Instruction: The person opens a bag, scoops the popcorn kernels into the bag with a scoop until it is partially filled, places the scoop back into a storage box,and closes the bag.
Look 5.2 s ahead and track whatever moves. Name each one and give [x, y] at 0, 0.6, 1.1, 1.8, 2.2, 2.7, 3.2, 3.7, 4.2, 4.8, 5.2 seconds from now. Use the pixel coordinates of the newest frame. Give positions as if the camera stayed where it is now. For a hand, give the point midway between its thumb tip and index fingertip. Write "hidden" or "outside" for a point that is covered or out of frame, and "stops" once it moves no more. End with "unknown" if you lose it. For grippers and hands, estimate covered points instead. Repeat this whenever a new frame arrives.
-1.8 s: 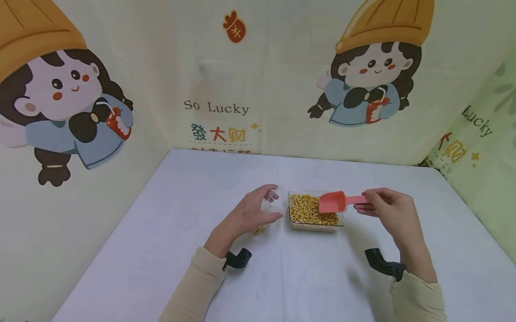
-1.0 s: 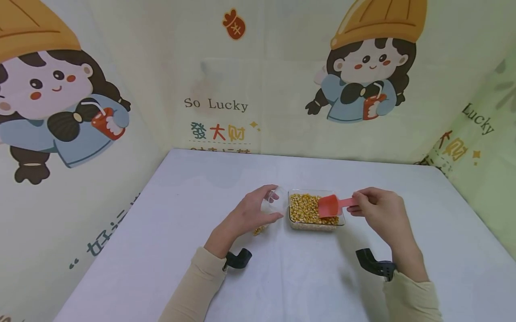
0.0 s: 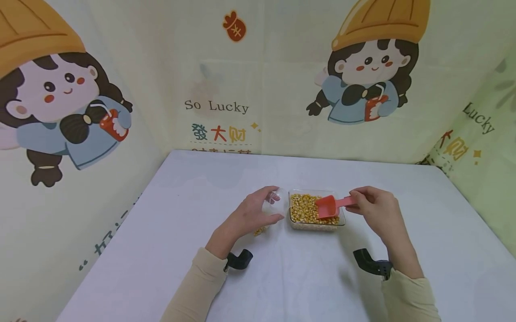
pink plastic scoop: [331, 207] [328, 209] [327, 209] [326, 208] [322, 207] [324, 207] [326, 206] [329, 205] [330, 202] [326, 199] [315, 201]

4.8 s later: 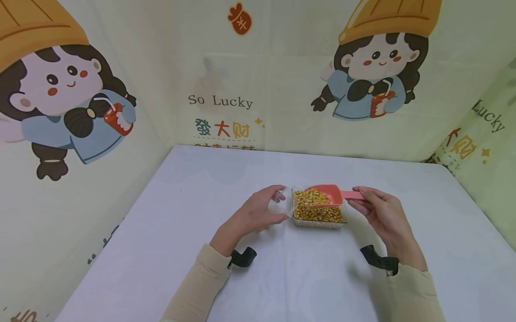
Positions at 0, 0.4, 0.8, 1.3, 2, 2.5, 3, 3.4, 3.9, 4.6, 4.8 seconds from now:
pink plastic scoop: [331, 196] [320, 198] [312, 199] [309, 199] [304, 202] [303, 204] [307, 202] [317, 197] [336, 194] [342, 202] [344, 202]
right hand: [360, 189] [348, 189] [340, 190] [337, 188] [329, 189] [325, 193] [331, 190] [346, 185] [365, 184] [368, 188] [368, 189]

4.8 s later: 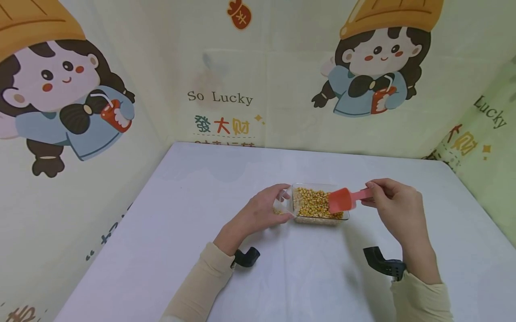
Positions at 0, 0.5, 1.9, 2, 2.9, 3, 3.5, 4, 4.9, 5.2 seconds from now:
pink plastic scoop: [345, 199] [343, 203] [336, 205] [334, 205] [331, 203] [330, 202] [328, 201] stops
right hand: [369, 186] [367, 189] [360, 193] [359, 193] [354, 190] [354, 190] [351, 189] [354, 188] [348, 190] [348, 191]

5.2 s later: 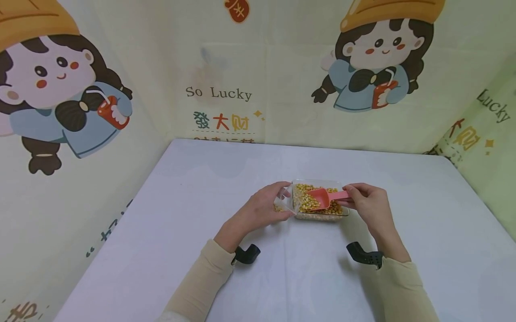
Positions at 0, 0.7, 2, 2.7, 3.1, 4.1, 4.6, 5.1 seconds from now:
pink plastic scoop: [325, 198] [325, 198] [330, 195] [331, 191] [329, 190] [315, 191] [309, 193] [307, 194]
right hand: [348, 188] [348, 188] [358, 189] [360, 186] [358, 184] [344, 182] [338, 180] [334, 181]

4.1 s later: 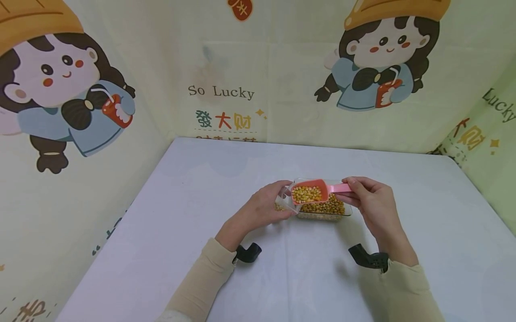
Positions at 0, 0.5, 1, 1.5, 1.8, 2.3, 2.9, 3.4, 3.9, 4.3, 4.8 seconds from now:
pink plastic scoop: [318, 191] [312, 193] [309, 194] [309, 194] [309, 194] [320, 189] [338, 186] [339, 195] [337, 195] [346, 190] [347, 191]
right hand: [347, 181] [341, 180] [337, 180] [337, 181] [337, 181] [354, 177] [371, 176] [366, 183] [363, 184] [373, 181] [372, 184]

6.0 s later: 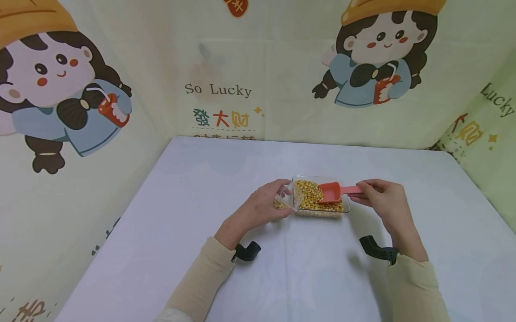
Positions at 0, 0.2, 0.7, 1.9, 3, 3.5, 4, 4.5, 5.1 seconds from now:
pink plastic scoop: [335, 191] [334, 192] [330, 193] [324, 195] [325, 195] [329, 194] [329, 192] [332, 189] [333, 186]
right hand: [361, 183] [360, 184] [358, 185] [347, 186] [351, 186] [356, 186] [357, 187] [361, 185] [361, 184]

